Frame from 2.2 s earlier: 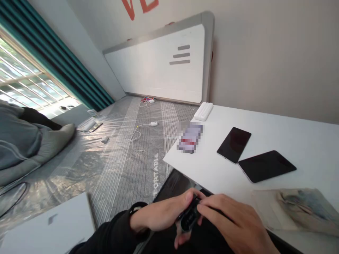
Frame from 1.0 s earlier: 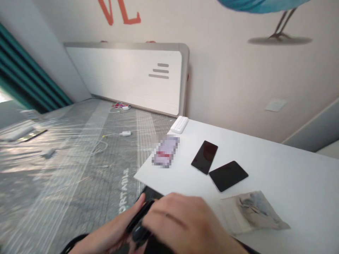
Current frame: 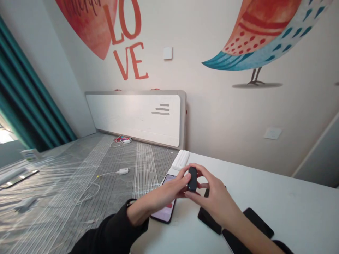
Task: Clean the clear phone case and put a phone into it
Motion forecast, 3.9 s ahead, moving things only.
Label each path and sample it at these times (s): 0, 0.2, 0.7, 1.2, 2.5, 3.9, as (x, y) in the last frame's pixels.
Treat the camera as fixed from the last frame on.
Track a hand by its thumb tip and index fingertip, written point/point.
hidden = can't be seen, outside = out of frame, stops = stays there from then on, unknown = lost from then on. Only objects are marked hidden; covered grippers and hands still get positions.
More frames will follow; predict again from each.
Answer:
black earbud case: (192, 179) (207, 161) (199, 151) (191, 146) (186, 145) (191, 156)
white power bank: (181, 159) (181, 159) (181, 159) (181, 159) (181, 159) (187, 153)
left hand: (189, 169)/(195, 167) (184, 153)/(183, 147) (186, 154)/(186, 150) (187, 151)/(186, 150) (188, 152)/(186, 150) (187, 157)/(188, 150)
right hand: (187, 193)/(188, 166) (203, 168)/(203, 152) (196, 149)/(196, 146) (189, 143)/(189, 140) (183, 145)/(184, 141) (196, 152)/(196, 150)

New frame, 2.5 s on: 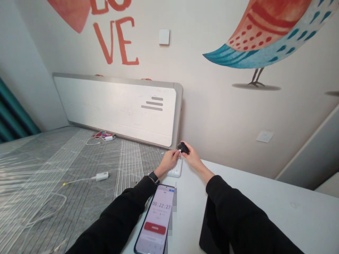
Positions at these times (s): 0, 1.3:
black earbud case: (183, 148) (188, 161)
white power bank: (176, 168) (183, 158)
right hand: (180, 149)/(180, 143) (194, 156)/(193, 154)

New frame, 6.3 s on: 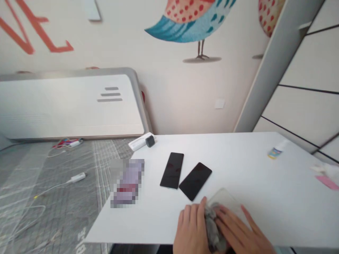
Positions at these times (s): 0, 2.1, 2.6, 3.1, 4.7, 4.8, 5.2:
black earbud case: (150, 141) (150, 141) (150, 141) (150, 141) hidden hidden (54, 197)
white power bank: (140, 143) (140, 143) (140, 143) (144, 141) (79, 210) (72, 214) (58, 220)
grey cleaning cloth: (213, 227) hidden hidden (223, 201) stops
clear phone case: (225, 210) hidden (214, 220) stops

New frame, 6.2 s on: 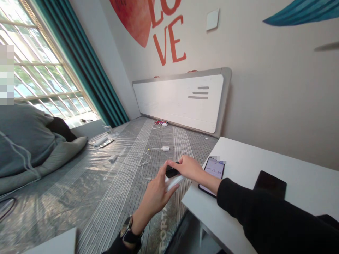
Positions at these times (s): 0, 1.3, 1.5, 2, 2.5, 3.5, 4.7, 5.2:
black earbud case: (171, 171) (171, 192) stops
left hand: (176, 183)/(167, 161) (245, 252)/(265, 242) outside outside outside outside outside outside

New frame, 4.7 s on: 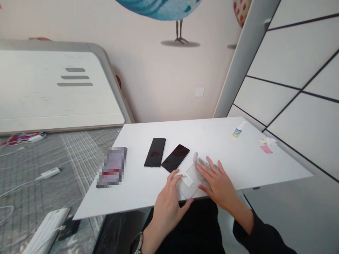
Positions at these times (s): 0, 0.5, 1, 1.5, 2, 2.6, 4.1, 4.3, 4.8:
grey cleaning cloth: (200, 167) (203, 162) (207, 162) (205, 168) (211, 167) (185, 180) (192, 188) (191, 182) (217, 155)
clear phone case: (190, 182) (189, 181) (191, 181) (189, 185) (191, 182) (192, 181) (193, 179) (192, 180) (196, 176)
left hand: (186, 198)/(182, 177) (186, 199)/(181, 176) (186, 200)/(180, 175) (189, 204)/(180, 174) (189, 200)/(181, 177) (178, 190)/(183, 189) (189, 197)/(183, 178) (188, 197)/(183, 178) (178, 173)/(174, 159)
right hand: (190, 201)/(189, 174) (191, 199)/(191, 173) (194, 196)/(192, 175) (198, 207)/(193, 181) (212, 184)/(204, 173) (197, 189)/(185, 183) (198, 204)/(193, 190) (193, 203)/(188, 186) (224, 157)/(221, 151)

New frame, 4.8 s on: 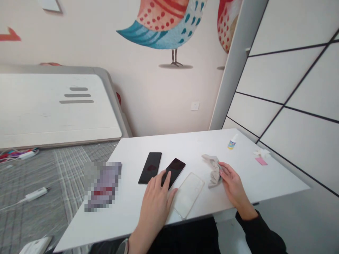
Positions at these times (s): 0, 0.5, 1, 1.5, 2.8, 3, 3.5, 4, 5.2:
grey cleaning cloth: (213, 169) (218, 174) (205, 182) (178, 192) (188, 184) (194, 178) (194, 177) (186, 188) (180, 198)
lavender phone with dark screen: (173, 173) (177, 167) (181, 205) (183, 200) (179, 199) (180, 196) (186, 200) (180, 200) (185, 193)
left hand: (174, 190)/(170, 174) (169, 176)/(172, 172) (178, 197)/(178, 190) (179, 220)/(168, 186) (177, 215)/(168, 198) (174, 210)/(167, 193) (167, 215)/(179, 198) (177, 214)/(170, 190) (176, 212)/(167, 187)
right hand: (220, 171)/(217, 164) (223, 171)/(219, 167) (211, 182)/(206, 178) (182, 224)/(175, 200) (184, 212)/(181, 188) (199, 193)/(194, 176) (207, 196)/(196, 176) (198, 223)/(177, 196) (174, 242)/(173, 197)

